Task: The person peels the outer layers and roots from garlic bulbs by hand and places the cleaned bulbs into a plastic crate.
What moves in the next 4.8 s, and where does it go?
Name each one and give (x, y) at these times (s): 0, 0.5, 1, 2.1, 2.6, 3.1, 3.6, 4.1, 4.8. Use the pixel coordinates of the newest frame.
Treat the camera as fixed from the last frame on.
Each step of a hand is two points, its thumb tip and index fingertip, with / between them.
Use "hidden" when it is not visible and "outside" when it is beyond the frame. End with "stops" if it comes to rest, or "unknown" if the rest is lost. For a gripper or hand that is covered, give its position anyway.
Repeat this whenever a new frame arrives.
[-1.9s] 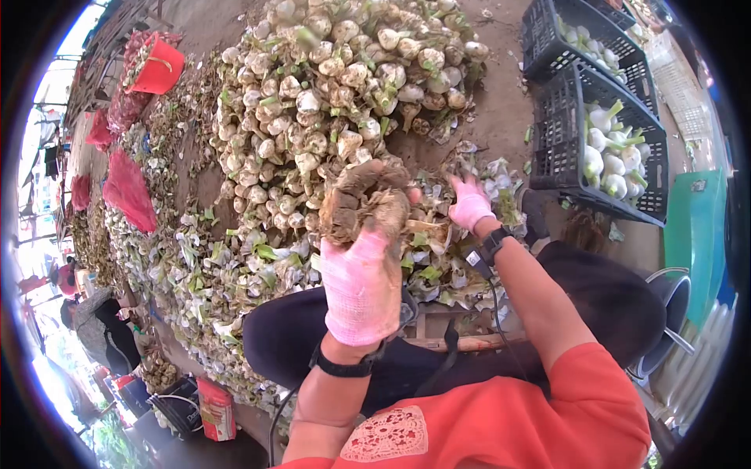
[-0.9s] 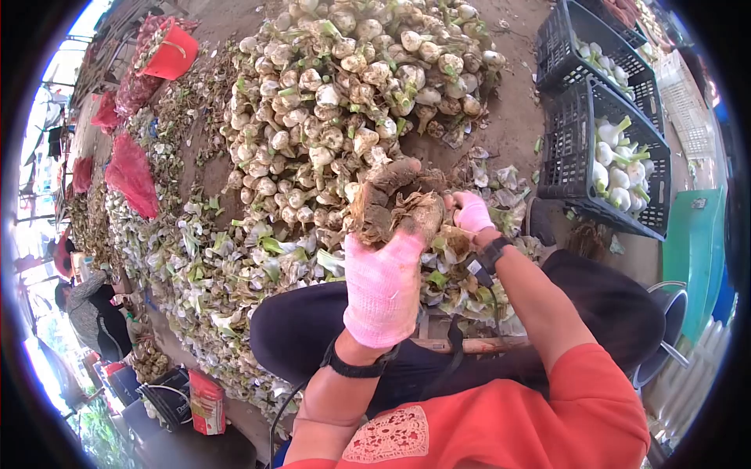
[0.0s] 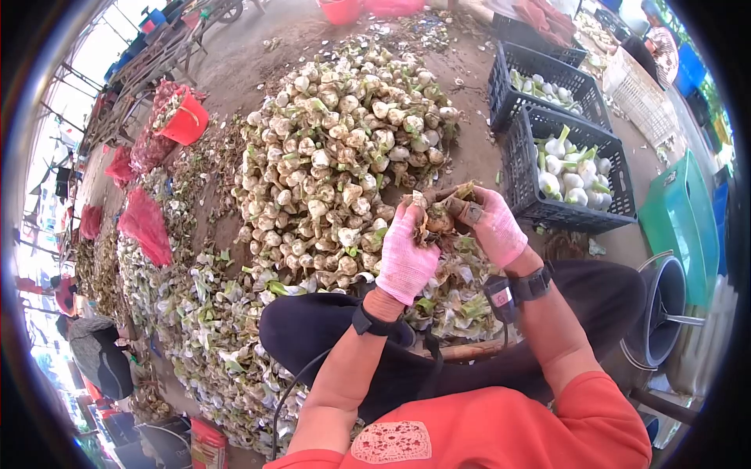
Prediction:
garlic bulb with thin green stem: (440, 218) (447, 215) (443, 210) (463, 215) (463, 234) (474, 230) (465, 236) (470, 263) (471, 247)
left hand: (431, 238)/(433, 201) (458, 236)/(448, 194) (424, 204)/(438, 191) (458, 225)/(466, 206) (448, 229)/(462, 216) (471, 244)/(470, 214) (479, 255)/(471, 223) (480, 282)/(477, 251) (484, 265)/(476, 219)
right hand: (450, 204)/(444, 201) (464, 200)/(457, 202) (463, 204)/(457, 204) (495, 224)/(491, 206) (493, 233)/(491, 209) (496, 254)/(487, 240) (507, 244)/(487, 218) (500, 266)/(493, 248) (493, 253)/(488, 232)

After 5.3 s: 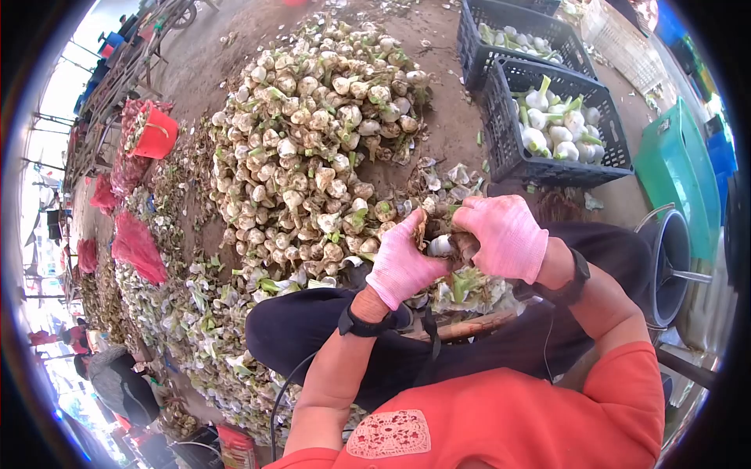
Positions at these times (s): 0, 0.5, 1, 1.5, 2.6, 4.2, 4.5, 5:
garlic bulb with thin green stem: (441, 245) (447, 219) (471, 189) hidden hidden hidden hidden hidden
large garlic bulb with green stem: hidden hidden hidden (414, 227) (424, 191) (429, 189) (419, 197) (421, 210)
left hand: (459, 260)/(448, 218) (461, 231)/(439, 189) (394, 191)/(392, 179) (366, 185)/(362, 170) (436, 223)/(402, 179) (425, 209)/(426, 177) (383, 186)/(429, 185) (403, 194)/(400, 163)
right hand: (472, 243)/(466, 227) (483, 213)/(466, 191) (479, 202)/(467, 191) (407, 235)/(403, 221) (436, 176)/(428, 158) (460, 170)/(453, 160) (465, 190)/(454, 177) (462, 197)/(447, 185)

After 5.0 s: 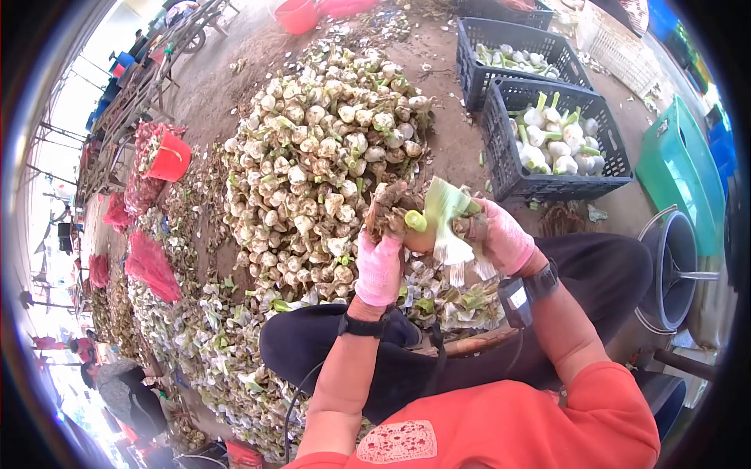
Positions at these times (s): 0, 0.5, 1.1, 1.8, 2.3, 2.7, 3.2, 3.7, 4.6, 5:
large garlic bulb with green stem: (419, 232) (416, 228) (420, 234) (400, 222) (401, 212) (428, 198) (446, 189) (546, 135) hidden hidden
left hand: (401, 218)/(398, 190) (388, 210)/(388, 187) (422, 226)/(413, 198) (357, 201)/(377, 181) (368, 192)/(391, 179) (404, 181)/(421, 167) (419, 165)/(439, 161) (492, 176)/(478, 155) (461, 217)/(458, 202) (435, 226)/(429, 213)
right hand: (457, 219)/(444, 208) (462, 238)/(458, 233) (440, 227)/(440, 227) (445, 255)/(431, 240) (443, 292)/(432, 287) (467, 227)/(478, 217) (501, 261)/(492, 247) (550, 142)/(538, 136) (498, 50)/(499, 34) (384, 134)/(374, 125)

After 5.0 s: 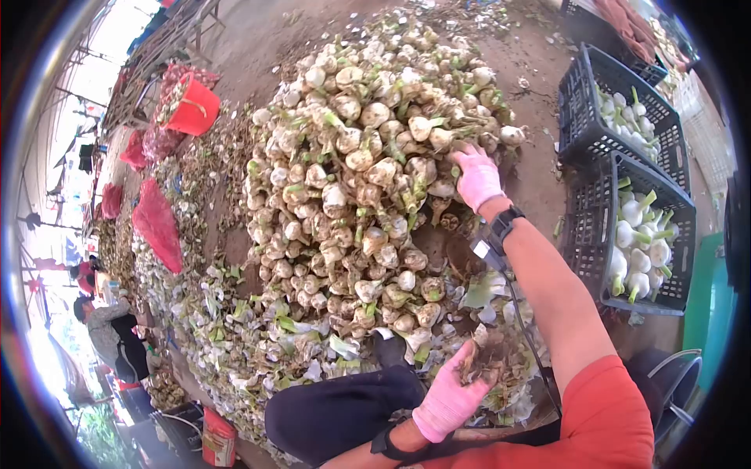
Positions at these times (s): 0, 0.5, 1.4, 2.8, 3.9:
garlic bulb with green stem: (459, 150) (477, 299) (493, 399) (505, 403) (502, 399)
left hand: (494, 373)/(494, 344) (469, 362)/(449, 313) (497, 423)/(500, 379) (491, 418)/(510, 378) (499, 417)/(505, 377)
right hand: (464, 173)/(452, 156) (494, 298)/(492, 285) (520, 395)/(513, 378) (545, 371)/(550, 337) (524, 406)/(533, 390)

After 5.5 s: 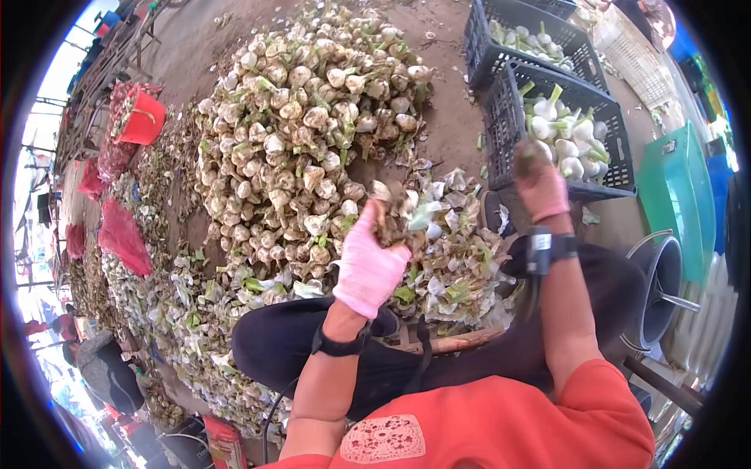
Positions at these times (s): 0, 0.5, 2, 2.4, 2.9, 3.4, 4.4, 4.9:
garlic bulb with thick green stem: hidden (367, 213) (417, 222) (415, 224) (428, 218) (443, 229) (438, 243) (449, 247)
left hand: (408, 229)/(395, 193) (348, 213)/(325, 186) (439, 245)/(417, 193) (432, 243)/(418, 200) (396, 207)/(428, 199) (439, 264)/(434, 209) (425, 242)/(433, 210) (446, 263)/(438, 216)
right hand: (528, 156)/(518, 144) (376, 218)/(368, 204) (451, 197)/(442, 176) (441, 204)/(441, 187) (468, 195)/(462, 184) (470, 183)/(466, 168) (473, 236)/(471, 216) (479, 237)/(467, 226)

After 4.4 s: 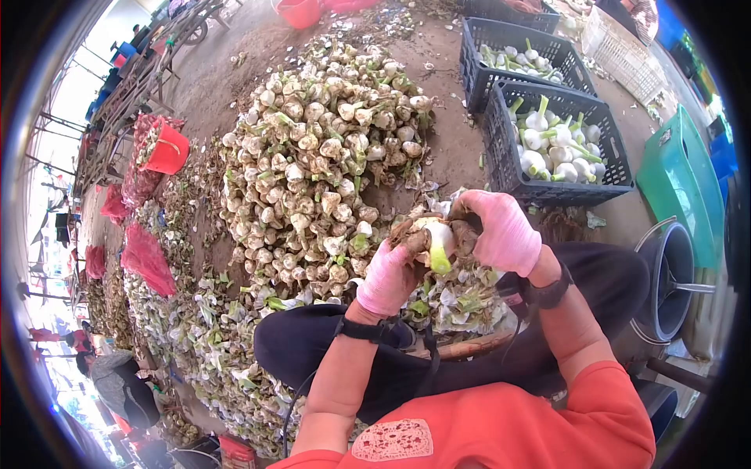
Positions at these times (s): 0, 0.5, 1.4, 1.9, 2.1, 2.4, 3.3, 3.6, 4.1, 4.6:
garlic bulb with thick green stem: (434, 238) (441, 238) (438, 238) (518, 140) hidden hidden hidden hidden hidden hidden
garlic bulb with green stem: hidden hidden hidden hidden hidden (425, 268) (418, 225) (414, 226) (423, 217) (417, 222)
left hand: (422, 235)/(429, 212) (438, 248)/(432, 215) (430, 224)/(425, 215) (379, 194)/(390, 191) (392, 201)/(406, 204) (405, 228)/(394, 204) (432, 239)/(402, 206) (430, 239)/(399, 204) (414, 224)/(417, 202) (400, 225)/(421, 205)
right hand: (464, 230)/(460, 213) (478, 240)/(468, 232) (448, 255)/(434, 204) (528, 178)/(515, 162) (483, 195)/(478, 191) (430, 277)/(418, 266) (414, 212)/(414, 191) (425, 212)/(420, 198) (452, 198)/(444, 183) (455, 210)/(448, 200)

